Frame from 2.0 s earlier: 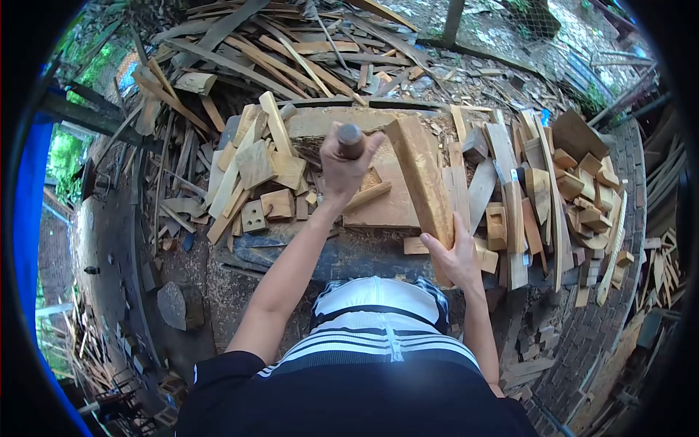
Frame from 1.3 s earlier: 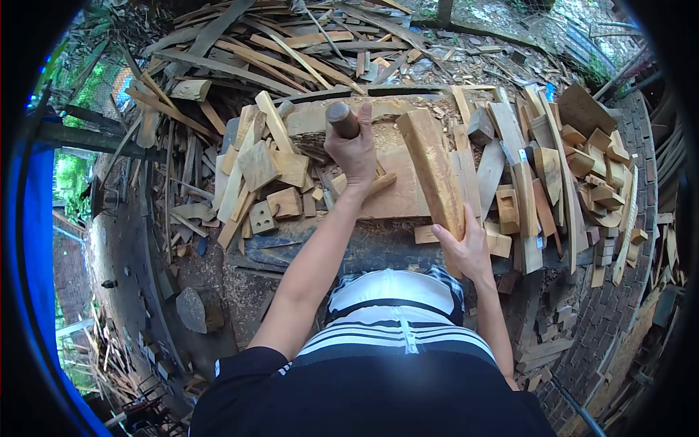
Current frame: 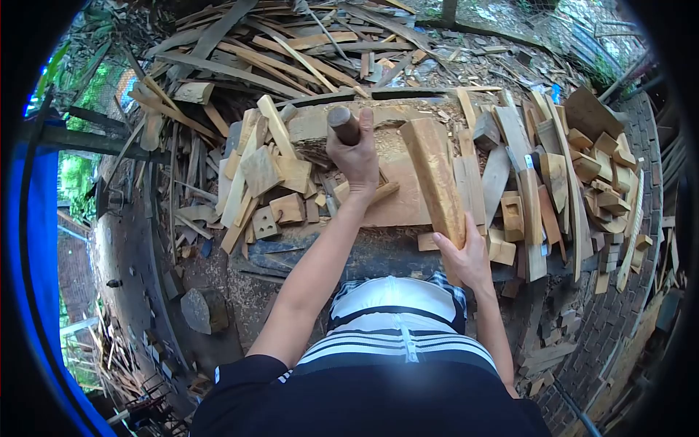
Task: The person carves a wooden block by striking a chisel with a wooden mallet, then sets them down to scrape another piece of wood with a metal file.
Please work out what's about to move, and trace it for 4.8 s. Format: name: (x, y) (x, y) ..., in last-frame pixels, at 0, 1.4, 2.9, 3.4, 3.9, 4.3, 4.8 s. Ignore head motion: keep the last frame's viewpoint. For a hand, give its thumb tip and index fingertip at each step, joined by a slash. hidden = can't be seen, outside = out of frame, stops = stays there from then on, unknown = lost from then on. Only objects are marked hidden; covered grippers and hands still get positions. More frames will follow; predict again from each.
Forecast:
wooden-handled chisel: (348, 132) (326, 139) (410, 153) (379, 144) (324, 156) (342, 144) (347, 143)
long wooden club mallet: (439, 191) (470, 153) (440, 108) (444, 139) (464, 170) (466, 174) (459, 174)
left hand: (366, 110)/(360, 127) (335, 107)/(333, 119) (434, 153)/(421, 144) (401, 129)/(393, 141) (320, 138)/(306, 129) (350, 130)/(336, 120) (360, 130)/(347, 121)
right hand: (435, 235)/(453, 218) (464, 203)/(477, 169) (451, 194)/(476, 159) (453, 206)/(476, 166) (457, 217)/(472, 192) (458, 220)/(470, 199) (452, 219)/(466, 201)

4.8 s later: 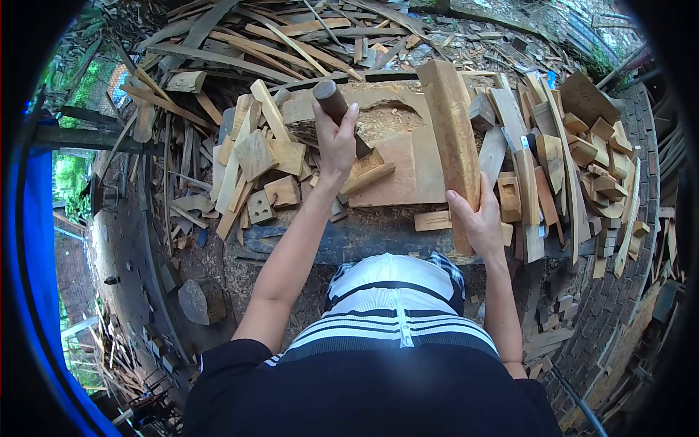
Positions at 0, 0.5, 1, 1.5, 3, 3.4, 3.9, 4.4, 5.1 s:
wooden-handled chisel: (342, 118) (355, 114) (348, 118) (322, 123) (382, 123) (389, 121) (334, 121) (318, 125) (337, 123)
long wooden club mallet: (455, 147) (436, 113) (378, 64) (446, 113) (519, 73) (485, 78) (457, 130) (477, 147) (458, 142)
left hand: (354, 105)/(341, 97) (373, 108)/(358, 101) (365, 113)/(349, 100) (340, 94)/(335, 105) (406, 108)/(393, 110) (409, 114)/(398, 109) (336, 84)/(336, 95) (320, 97)/(307, 101) (349, 108)/(325, 103)
right hand: (449, 193)/(463, 175) (438, 169)/(458, 139) (400, 148)/(425, 98) (444, 170)/(457, 140) (475, 159)/(499, 124) (456, 161)/(477, 127) (454, 185)/(472, 156) (468, 190)/(479, 175) (453, 188)/(467, 170)

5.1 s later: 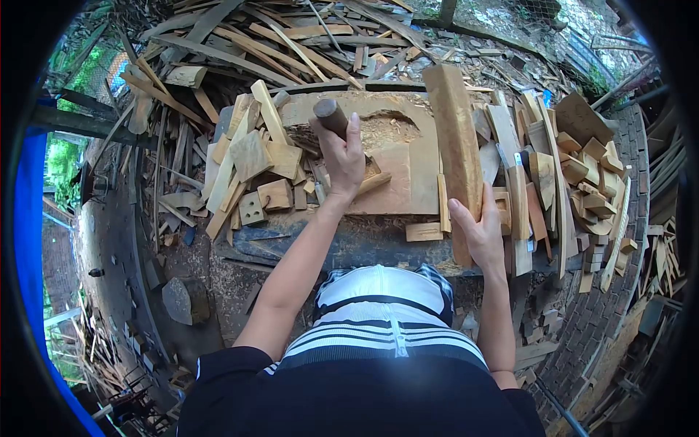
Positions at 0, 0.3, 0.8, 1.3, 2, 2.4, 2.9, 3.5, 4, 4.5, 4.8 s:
wooden-handled chisel: (341, 129) (369, 125) (349, 125) (328, 125) (378, 124) (404, 189) (382, 180) (398, 188) (401, 200) (383, 158) (404, 203)
long wooden club mallet: (459, 155) (456, 86) (364, 136) (461, 149) (455, 166) (464, 170) (461, 166) (546, 197) (470, 183) (474, 191) (475, 192)
left hand: (354, 115)/(330, 108) (385, 126)/(365, 113) (393, 145)/(366, 113) (337, 106)/(327, 102) (412, 130)/(400, 109) (443, 192)/(425, 177) (422, 169)/(397, 169) (426, 185)/(415, 180) (436, 199)/(423, 196) (408, 146)/(396, 151) (440, 207)/(429, 204)
right hand: (452, 199)/(465, 183) (442, 160)/(464, 107) (405, 189)/(428, 150) (455, 195)/(466, 167) (450, 202)/(457, 185) (454, 209)/(459, 195) (454, 207)/(464, 191) (454, 249)/(472, 224) (451, 243)/(486, 211) (450, 249)/(478, 222) (451, 247)/(480, 220)

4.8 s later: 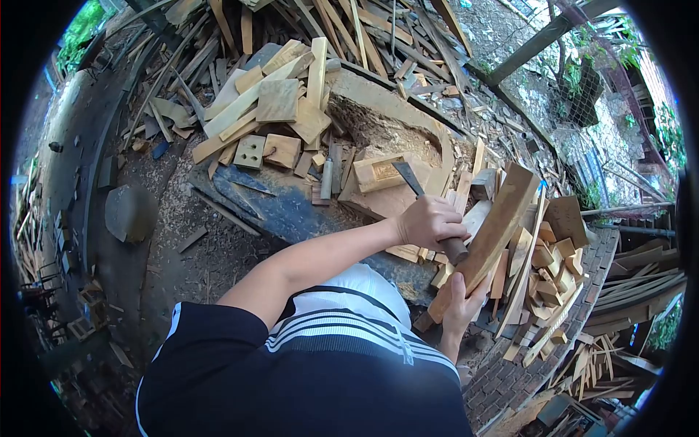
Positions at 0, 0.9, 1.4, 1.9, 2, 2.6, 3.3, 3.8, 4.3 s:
wooden-handled chisel: (434, 219) (437, 203) (439, 198) (405, 123) (417, 137) (437, 187) (437, 209) (436, 174) (429, 179)
long wooden club mallet: (491, 237) (560, 254) (532, 245) (503, 232) (500, 232) (502, 235) (493, 239) (502, 231) (509, 226)
left hand: (462, 236)/(455, 230) (468, 209)/(457, 205) (470, 201)/(458, 199) (435, 113)/(424, 120) (448, 130)/(437, 136) (467, 193)/(458, 186) (468, 219)/(458, 216) (466, 167)/(452, 171) (458, 173)/(445, 177)
right hand: (458, 273)/(482, 261) (500, 278)/(523, 257) (471, 275)/(490, 256) (469, 265)/(492, 250) (469, 265)/(490, 252) (474, 267)/(493, 256) (452, 282)/(485, 261) (458, 274)/(491, 261) (467, 272)/(492, 253)

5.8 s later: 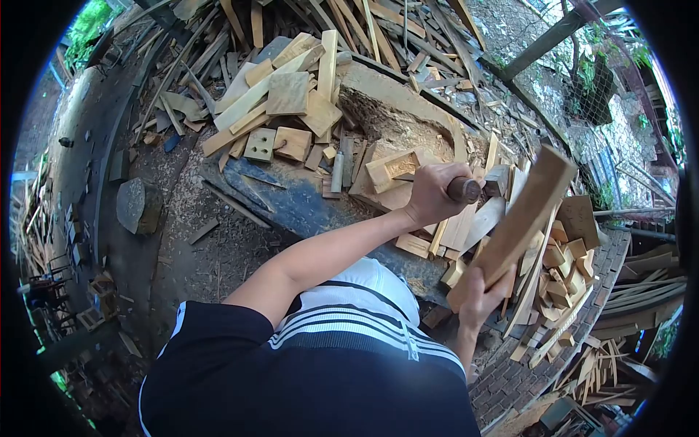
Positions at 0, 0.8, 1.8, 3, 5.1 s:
wooden-handled chisel: (444, 186) (448, 191) (439, 132) (430, 117) (450, 178)
long wooden club mallet: (520, 226) (508, 220) (507, 225) (512, 214) (503, 196)
left hand: (484, 187)/(467, 185) (477, 200)/(465, 192) (471, 131)/(459, 133) (461, 112)/(452, 115) (494, 189)/(488, 184)
right hand: (477, 270)/(507, 251) (471, 264)/(500, 247) (473, 260)/(494, 247) (476, 254)/(503, 242) (478, 253)/(496, 239)

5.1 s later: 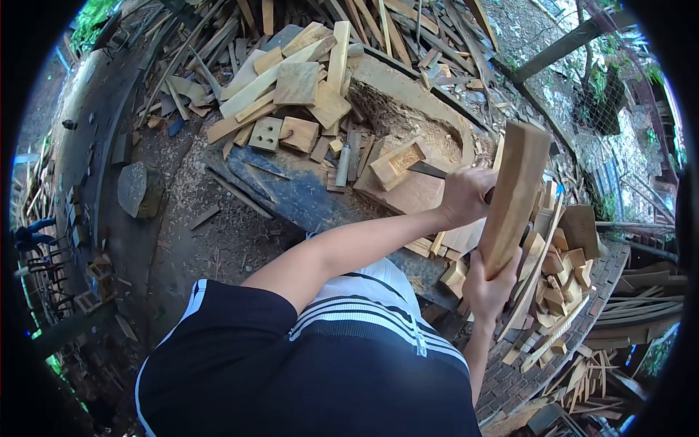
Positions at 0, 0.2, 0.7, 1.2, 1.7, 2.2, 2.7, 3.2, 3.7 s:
wooden-handled chisel: (459, 181) (467, 187) (462, 186) (428, 123) (458, 145) (469, 179) (462, 180) (410, 116) (435, 126)
long wooden club mallet: (510, 204) (556, 251) (512, 212) (514, 223) (511, 228) (543, 218) (503, 209) (495, 218) (499, 222)
wooden block with carved rectangular recess: (399, 164) (399, 164) (399, 161) (413, 174) (402, 167) (408, 169) (408, 169) (417, 173) (420, 172)
left hand: (501, 196)/(496, 191) (503, 195)/(495, 191) (496, 198)/(487, 189) (461, 112)/(449, 119) (489, 149)/(478, 151) (496, 185)/(490, 177) (491, 192)/(486, 182) (435, 96)/(426, 96) (454, 131)/(437, 102)
right hand: (481, 259)/(500, 247) (509, 277)/(526, 261) (483, 254)/(507, 241) (484, 260)/(506, 244) (483, 262)/(502, 247) (494, 258)/(520, 237) (472, 261)/(501, 248) (466, 256)/(487, 243) (473, 257)/(491, 249)

